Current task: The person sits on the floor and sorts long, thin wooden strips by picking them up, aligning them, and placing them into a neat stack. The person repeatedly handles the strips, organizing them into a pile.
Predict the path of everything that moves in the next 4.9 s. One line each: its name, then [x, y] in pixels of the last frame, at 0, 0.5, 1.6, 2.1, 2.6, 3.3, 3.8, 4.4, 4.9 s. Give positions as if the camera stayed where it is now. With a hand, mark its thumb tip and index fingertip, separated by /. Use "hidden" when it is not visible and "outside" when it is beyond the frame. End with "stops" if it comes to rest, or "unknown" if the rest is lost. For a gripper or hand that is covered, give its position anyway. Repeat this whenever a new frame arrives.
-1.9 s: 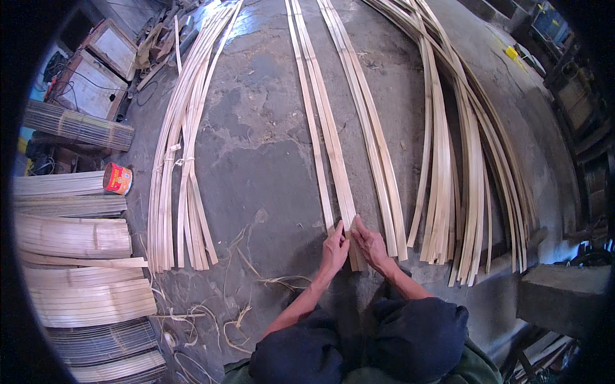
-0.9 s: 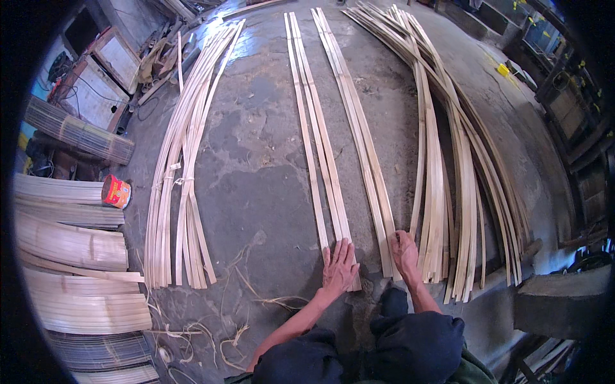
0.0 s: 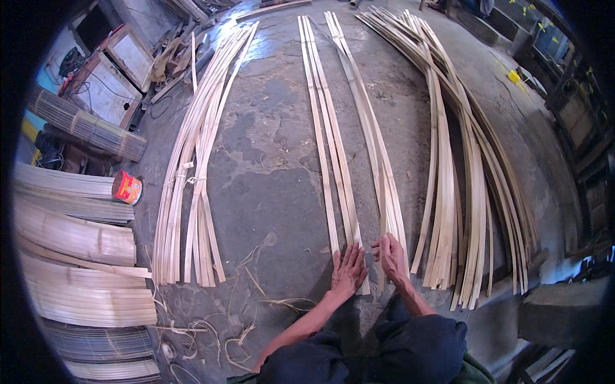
long thin bamboo strip: [321, 144] [321, 144] [319, 146] [317, 146] [312, 146] [301, 149] [302, 157] [299, 154] [298, 149]
long thin bamboo strip: [332, 144] [332, 144] [332, 144] [325, 145] [321, 145] [308, 149] [310, 157] [306, 154] [306, 149]
long thin bamboo strip: [371, 142] [361, 143] [345, 146] [340, 149] stops
right hand: [382, 238]/[379, 238] [380, 253]/[386, 241] [365, 254]/[370, 243] [344, 253]/[349, 241] [337, 261]/[340, 247] [327, 264]/[328, 249] [327, 265]/[329, 249] [381, 256]/[390, 237] [395, 251]/[399, 237]

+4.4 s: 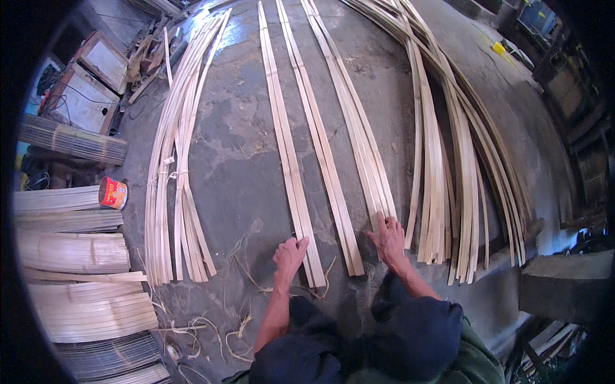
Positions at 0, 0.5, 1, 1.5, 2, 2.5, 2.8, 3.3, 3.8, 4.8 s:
long thin bamboo strip: hidden [365, 118] [345, 121] [330, 123] [331, 123] [329, 124] [330, 125] [333, 123] [332, 121] [299, 126]
left hand: [306, 239]/[297, 248] [354, 239]/[347, 220] [357, 242]/[348, 220] [351, 241]/[347, 219] [352, 241]/[348, 219] [354, 240]/[347, 221] [353, 241]/[347, 221] [353, 241]/[347, 222] [348, 230]/[342, 215] [325, 223]/[311, 212]
right hand: [373, 233]/[381, 213] [387, 227]/[390, 212] [370, 230]/[373, 215] [360, 237]/[365, 221] [365, 234]/[368, 218] [364, 236]/[368, 221] [362, 236]/[366, 221] [366, 235]/[371, 221] [362, 238]/[366, 221] [330, 250]/[327, 232]

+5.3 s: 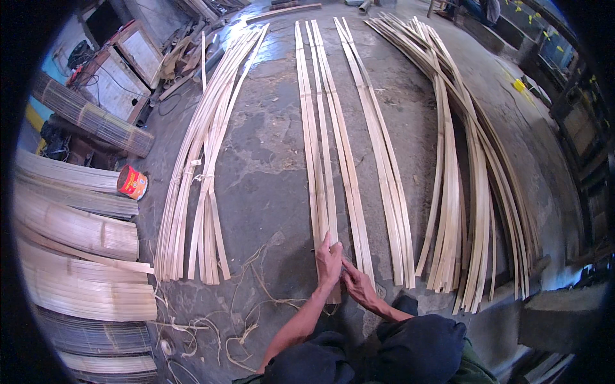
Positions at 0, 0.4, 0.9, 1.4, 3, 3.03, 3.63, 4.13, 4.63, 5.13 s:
long thin bamboo strip: [326, 149] [332, 149] [341, 148] [359, 148] [363, 153] [363, 153] [363, 153] [363, 153] [363, 153] hidden
long thin bamboo strip: hidden [390, 148] [397, 151] [382, 146] [368, 149] [368, 149] [370, 155] [370, 164] [369, 149] [363, 148]
left hand: [339, 243]/[327, 232] [343, 239]/[332, 226] [344, 236]/[332, 221] [364, 228]/[355, 217] [362, 249]/[360, 232] [362, 250]/[360, 232] [362, 250]/[361, 232] [360, 251]/[365, 234] [375, 257]/[371, 237] [372, 256]/[369, 236]
right hand: [346, 273]/[342, 256] [403, 243]/[408, 231] [410, 240]/[411, 233] [398, 243]/[403, 229] [373, 252]/[377, 238] [373, 251]/[376, 237] [370, 251]/[373, 237] [371, 249]/[374, 235] [384, 254]/[391, 238] [377, 252]/[383, 240]

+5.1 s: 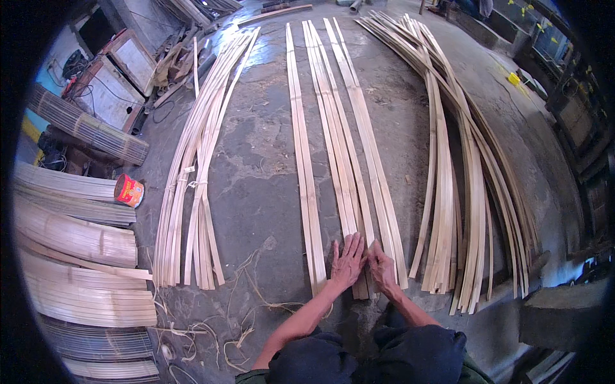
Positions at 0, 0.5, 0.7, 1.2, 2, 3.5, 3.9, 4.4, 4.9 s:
long thin bamboo strip: [353, 150] [341, 148] [330, 151] [321, 155] [311, 152] [286, 157] stops
long thin bamboo strip: hidden hidden hidden hidden hidden [366, 151] [352, 152] stops
left hand: [365, 259]/[361, 238] [352, 246]/[344, 231] [336, 238]/[329, 231] [339, 243]/[326, 230] [326, 233]/[314, 220] [343, 253]/[335, 233] [364, 259]/[361, 240] stops
right hand: [370, 254]/[376, 242] [359, 254]/[364, 239] [345, 256]/[348, 242] [339, 270]/[341, 251] [341, 278]/[338, 266] [384, 254]/[389, 238] [371, 248]/[375, 237] stops

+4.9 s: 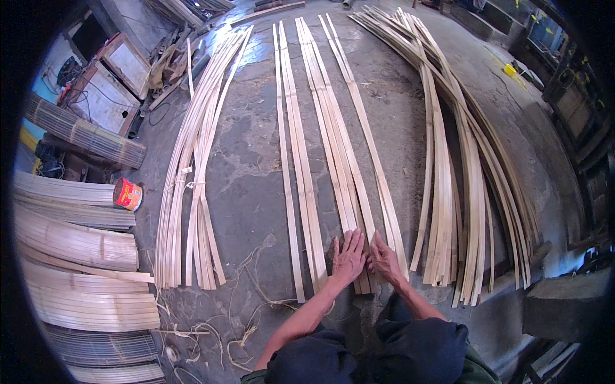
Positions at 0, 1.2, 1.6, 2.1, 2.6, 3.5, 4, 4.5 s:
long thin bamboo strip: [283, 154] [278, 156] [279, 154] [343, 138] [357, 150] [361, 156] stops
long thin bamboo strip: [350, 147] [334, 153] [348, 150] [353, 149] [372, 148] [376, 159] [370, 154] [370, 154]
left hand: [363, 255]/[361, 234] [297, 243]/[286, 235] [296, 236]/[291, 232] [361, 215]/[355, 207] [371, 253]/[367, 233] [373, 253]/[369, 232] [373, 253]/[378, 235] [375, 253]/[373, 234]
right hand: [371, 247]/[376, 232] [364, 239]/[369, 222] [372, 242]/[375, 228] [363, 256]/[364, 241] [382, 249]/[386, 234] [380, 250]/[383, 234] [381, 250]/[384, 236] [395, 242]/[400, 226]

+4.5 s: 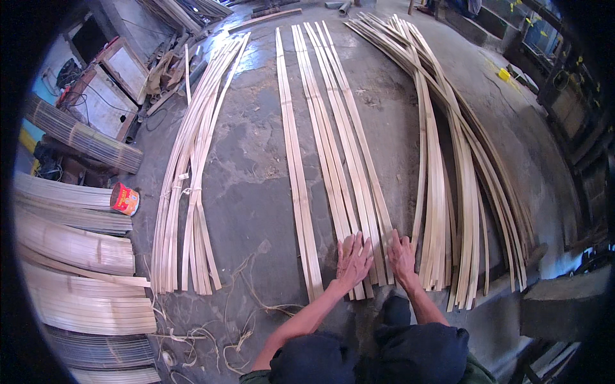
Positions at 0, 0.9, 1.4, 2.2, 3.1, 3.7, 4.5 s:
long thin bamboo strip: [369, 154] [369, 153] [370, 155] [351, 155] [352, 167] [354, 174] [348, 153]
left hand: [371, 259]/[369, 240] [365, 265]/[363, 244] [370, 263]/[364, 242] [362, 261]/[357, 239] [352, 243]/[350, 228] [360, 236]/[357, 217] [365, 229]/[359, 206]
right hand: [392, 248]/[396, 232] [384, 250]/[393, 233] [390, 248]/[386, 241] [366, 250]/[371, 235] [359, 248]/[364, 235] [362, 248]/[364, 235] [362, 253]/[370, 237]

